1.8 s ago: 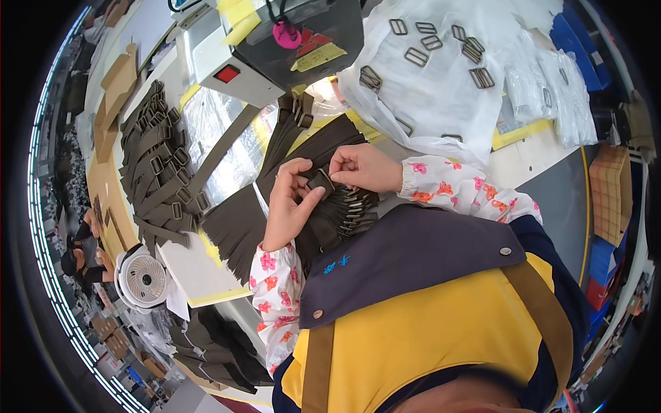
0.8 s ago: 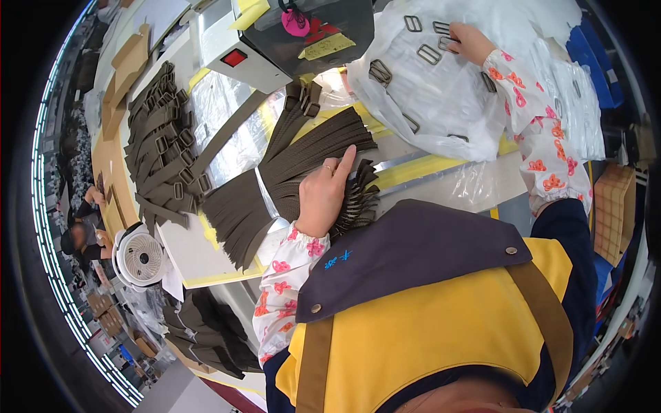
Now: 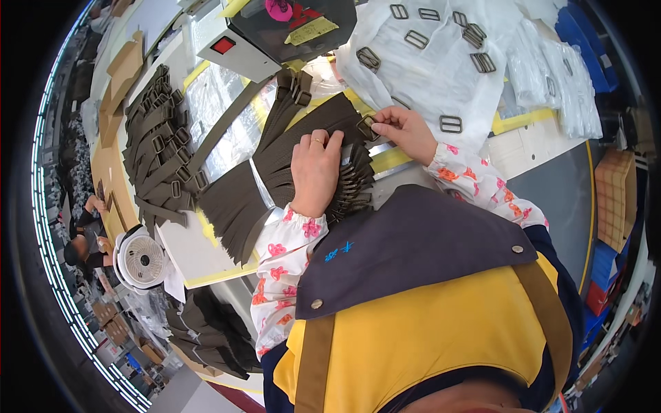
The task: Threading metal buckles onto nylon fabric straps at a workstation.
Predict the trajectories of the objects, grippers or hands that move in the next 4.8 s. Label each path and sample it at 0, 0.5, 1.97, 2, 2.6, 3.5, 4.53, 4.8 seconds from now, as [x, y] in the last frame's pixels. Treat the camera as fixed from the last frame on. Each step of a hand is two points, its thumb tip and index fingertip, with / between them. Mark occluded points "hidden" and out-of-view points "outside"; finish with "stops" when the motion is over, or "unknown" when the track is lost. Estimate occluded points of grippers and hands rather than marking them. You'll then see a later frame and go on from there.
metal slider buckle: [368, 128] [346, 130] [336, 157] [336, 156] hidden hidden hidden hidden
metal slider buckle: [429, 14] [429, 14] [429, 14] [429, 14] [428, 9] [398, 90] [364, 123] [339, 135]
left hand: [335, 148]/[338, 133] [323, 141]/[324, 137] [329, 162]/[325, 150] [332, 161]/[328, 151] [345, 163]/[344, 151] [334, 155]/[344, 134] [332, 133]/[332, 130] [328, 136]/[327, 131]
right hand: [374, 129]/[373, 125] [353, 126]/[351, 124] [360, 150]/[362, 145] [366, 148]/[366, 143] [425, 12]/[423, 3] [408, 90]/[400, 87] [369, 119]/[367, 117] [340, 133]/[338, 133]

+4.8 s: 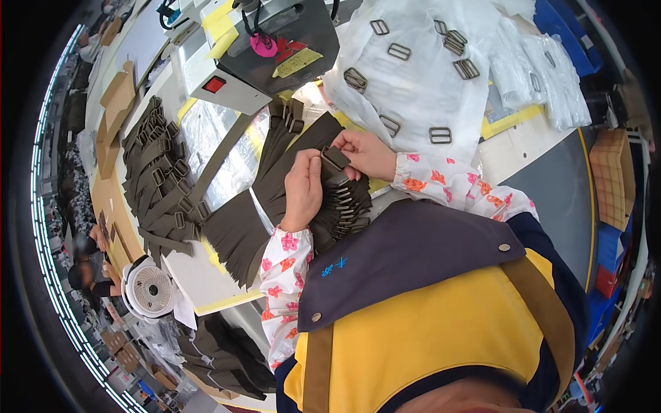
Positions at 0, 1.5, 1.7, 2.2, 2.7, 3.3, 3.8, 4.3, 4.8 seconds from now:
metal slider buckle: [399, 52] [399, 52] [392, 52] [400, 47] [404, 105] [364, 141] [313, 164] [305, 174] [311, 184]
dark olive nylon strap: [328, 165] [341, 169] hidden hidden hidden hidden hidden hidden hidden
dark olive nylon strap: hidden hidden hidden hidden hidden [329, 157] [328, 166] [313, 182] [321, 178]
left hand: [323, 160]/[322, 155] [347, 182]/[339, 178] [337, 183]/[340, 170] [332, 172]/[330, 150] [329, 179]/[324, 161] [318, 156]/[318, 152] [321, 164]/[313, 154] [305, 183]/[297, 183] [317, 186]/[309, 175]
right hand: [334, 156]/[333, 155] [364, 94]/[364, 84] [392, 56]/[392, 47] [407, 49]/[401, 40] [408, 95]/[394, 94] [373, 140]/[362, 134] [329, 162]/[325, 158] [316, 175]/[323, 172] [332, 176]/[336, 172]

